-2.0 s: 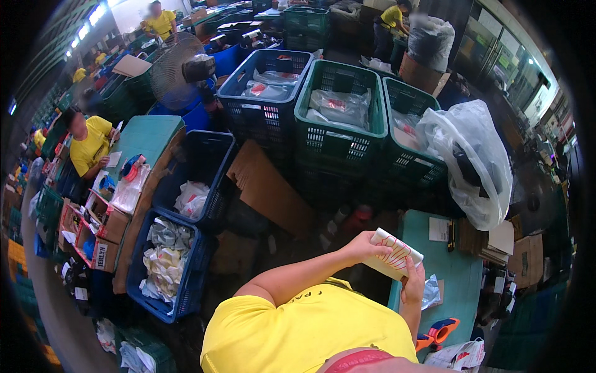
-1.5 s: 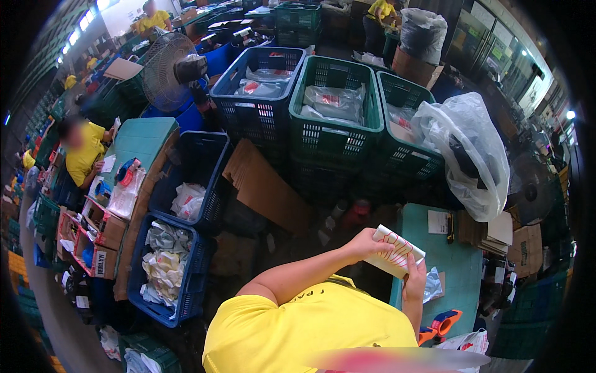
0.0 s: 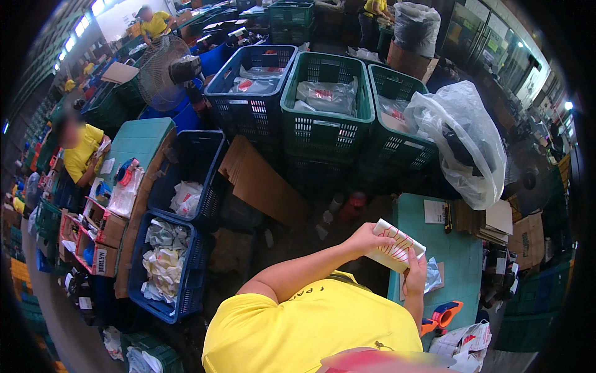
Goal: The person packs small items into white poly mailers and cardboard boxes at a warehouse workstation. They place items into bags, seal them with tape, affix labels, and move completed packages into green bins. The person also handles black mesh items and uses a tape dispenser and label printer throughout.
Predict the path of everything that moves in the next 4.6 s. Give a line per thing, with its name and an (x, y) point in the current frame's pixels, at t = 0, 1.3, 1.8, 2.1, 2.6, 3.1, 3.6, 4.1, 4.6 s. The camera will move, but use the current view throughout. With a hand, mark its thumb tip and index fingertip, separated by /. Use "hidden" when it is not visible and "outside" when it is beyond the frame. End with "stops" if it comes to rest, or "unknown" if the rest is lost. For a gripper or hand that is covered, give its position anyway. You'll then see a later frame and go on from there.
small white box with pink pattern: (396, 246) (413, 273) (431, 289) (441, 302) (444, 287) (439, 278) (440, 286) stops
left hand: (394, 243)/(394, 238) (416, 271)/(412, 265) (431, 289)/(430, 284) (444, 301)/(443, 295) (446, 285)/(445, 280) (441, 275)/(439, 270) (444, 283)/(442, 278) (443, 286)/(442, 280) (443, 288)/(441, 282)
right hand: (413, 250)/(409, 243) (426, 275)/(421, 269) (438, 296)/(436, 290) (447, 315)/(447, 308) (449, 299)/(449, 294) (445, 286)/(444, 280) (446, 295)/(446, 289) stops

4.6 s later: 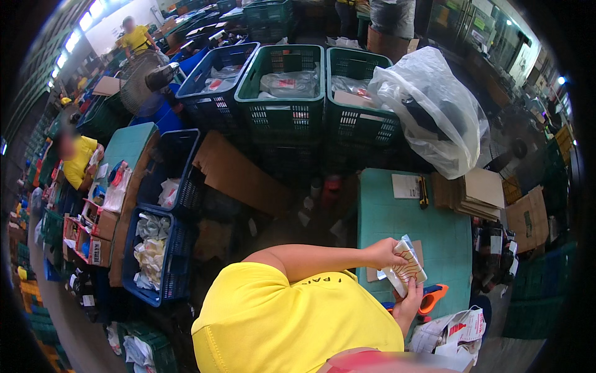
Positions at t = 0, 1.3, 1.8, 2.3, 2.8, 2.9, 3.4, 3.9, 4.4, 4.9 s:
small white box with pink pattern: (405, 268) (403, 270) (403, 270) (415, 282) (376, 307) (369, 293) (382, 301) hidden hidden hidden
light blue plastic bag: (383, 273) (383, 273) (383, 273) (383, 273) (401, 252) (409, 250) (391, 261) (398, 263) (385, 269) (379, 268)
small brown cardboard sheet: (373, 274) (373, 274) (373, 274) (373, 274) (373, 274) (373, 274) (373, 274) (373, 274) (410, 262) (403, 256)
left hand: (406, 266)/(406, 260) (404, 265)/(405, 259) (403, 266)/(404, 260) (403, 255)/(402, 254) (385, 255)/(391, 255) (399, 246)/(400, 248) (393, 253)/(403, 255) (387, 265)/(401, 266) (404, 261)/(408, 257) (394, 251)/(397, 251)
right hand: (414, 279)/(414, 273) (414, 279)/(413, 272) (412, 280)/(412, 273) (421, 297)/(425, 291) (382, 318)/(381, 316) (377, 303)/(376, 301) (385, 310)/(387, 312) (386, 279)/(387, 280) (352, 281)/(372, 274) (358, 288)/(362, 280)

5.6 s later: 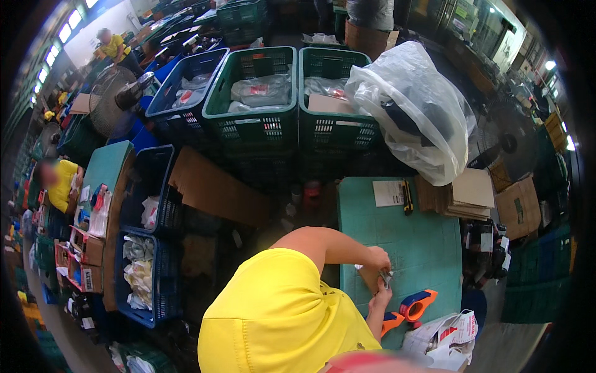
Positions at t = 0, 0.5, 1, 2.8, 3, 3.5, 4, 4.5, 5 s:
light blue plastic bag: (386, 274) (388, 278) (385, 278) (379, 290) (384, 288) (393, 284) stops
small brown cardboard sheet: (372, 278) (376, 277) (375, 279) (370, 284) (375, 272) (396, 262) (403, 276) stops
orange and blue dispenser with clear tape: (391, 323) (391, 323) (390, 333) (384, 336) stops
left hand: (380, 273)/(385, 272) (359, 283)/(384, 269) (360, 279)/(382, 276) (354, 283)/(377, 273) (363, 271)/(376, 263) (389, 188)/(387, 184) (410, 262)/(415, 261) outside unknown
right hand: (381, 278)/(383, 275) (381, 280)/(391, 278) (383, 330)/(389, 336) (366, 314)/(383, 315) (366, 279)/(384, 272) (387, 259)/(398, 260) outside unknown

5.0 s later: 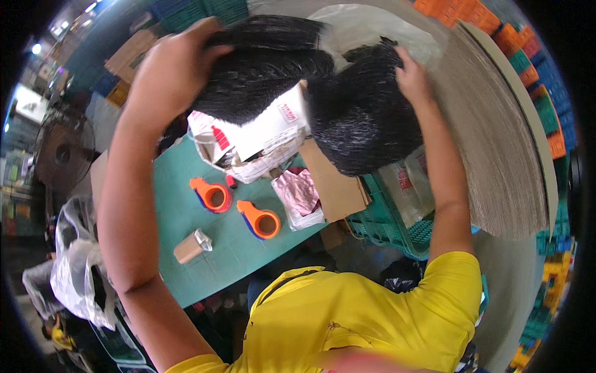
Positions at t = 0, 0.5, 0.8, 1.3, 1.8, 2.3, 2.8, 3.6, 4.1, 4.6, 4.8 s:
light blue plastic bag: (203, 240) (203, 240) (188, 252) (166, 269) hidden hidden hidden hidden hidden hidden hidden
small brown cardboard sheet: (189, 249) (186, 250) (184, 250) (156, 276) hidden hidden hidden hidden hidden hidden hidden
black bubble wrap sheet: (261, 65) (190, 263) (181, 270) (182, 263) (167, 250) (203, 255) (205, 264) (214, 266) (203, 261) stops
bunch of black bubble wrap: (365, 112) (355, 112) (351, 121) (351, 121) hidden hidden hidden hidden hidden hidden hidden
orange and blue dispenser with red tape: (211, 195) (211, 195) (211, 195) (211, 195) (211, 195) (211, 195) (211, 195) (211, 195) (211, 195) (217, 183) (217, 182)
left hand: (214, 47)/(205, 30) (163, 258)/(158, 246) (163, 258)/(156, 256) (215, 285)/(200, 275) (181, 249)/(180, 245) (224, 258)/(211, 253) (220, 287)/(216, 279) (212, 265)/(203, 260) (216, 274)/(201, 272) (216, 273)/(207, 274) (218, 274)/(209, 275)
right hand: (395, 70)/(396, 50) (312, 72)/(316, 61) (211, 242)/(196, 225) (186, 269)/(168, 256) (192, 277)/(176, 272) (228, 252)/(207, 249) (238, 259)/(215, 259) (225, 267)/(204, 259) (214, 263)/(194, 260) (227, 192)/(231, 181) (225, 192)/(231, 181)

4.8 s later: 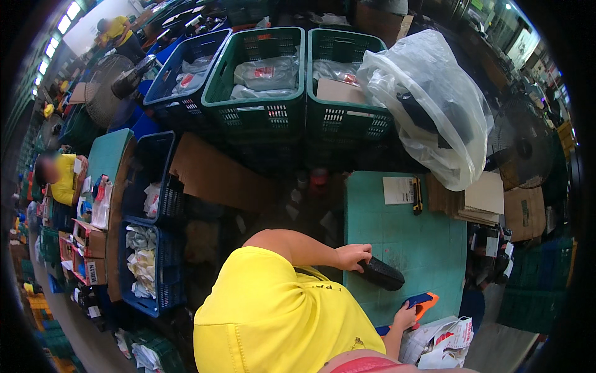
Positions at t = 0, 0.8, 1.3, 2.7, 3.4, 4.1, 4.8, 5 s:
orange and blue dispenser with red tape: (420, 306) (420, 306) (420, 306) (420, 306) (420, 307) (429, 281) (392, 273) (380, 291)
right hand: (408, 302)/(411, 309) (407, 302)/(411, 309) (407, 302)/(411, 309) (407, 302)/(411, 308) (408, 302)/(411, 309) (426, 281)/(424, 279) (391, 284)/(379, 288) (378, 300)/(366, 302)

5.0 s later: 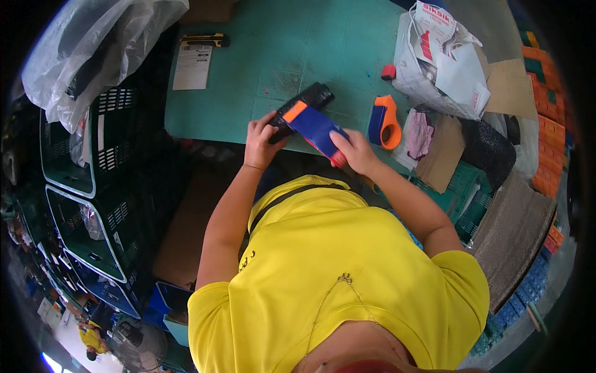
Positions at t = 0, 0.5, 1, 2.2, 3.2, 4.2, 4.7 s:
black bubble wrap sheet: (298, 112) (271, 90) (264, 86) (297, 106) (297, 104) (302, 140) (273, 108)
orange and blue dispenser with red tape: (315, 131) (285, 101) (329, 86) (330, 58) stops
orange and blue dispenser with clear tape: (385, 123) (385, 123) (385, 123) (359, 156) (334, 149) (374, 105) (338, 153)
left hand: (284, 141)/(275, 132) (269, 120)/(254, 95) (274, 113)/(272, 98) (291, 105)/(299, 91) (299, 108)/(297, 86) (295, 136)/(294, 120) (253, 106)/(261, 90)
right hand: (328, 134)/(326, 145) (305, 106)/(303, 119) (317, 108)/(328, 96) (360, 138)/(354, 146) (339, 147)/(340, 152) (365, 129)/(369, 123) (371, 131)/(353, 149)

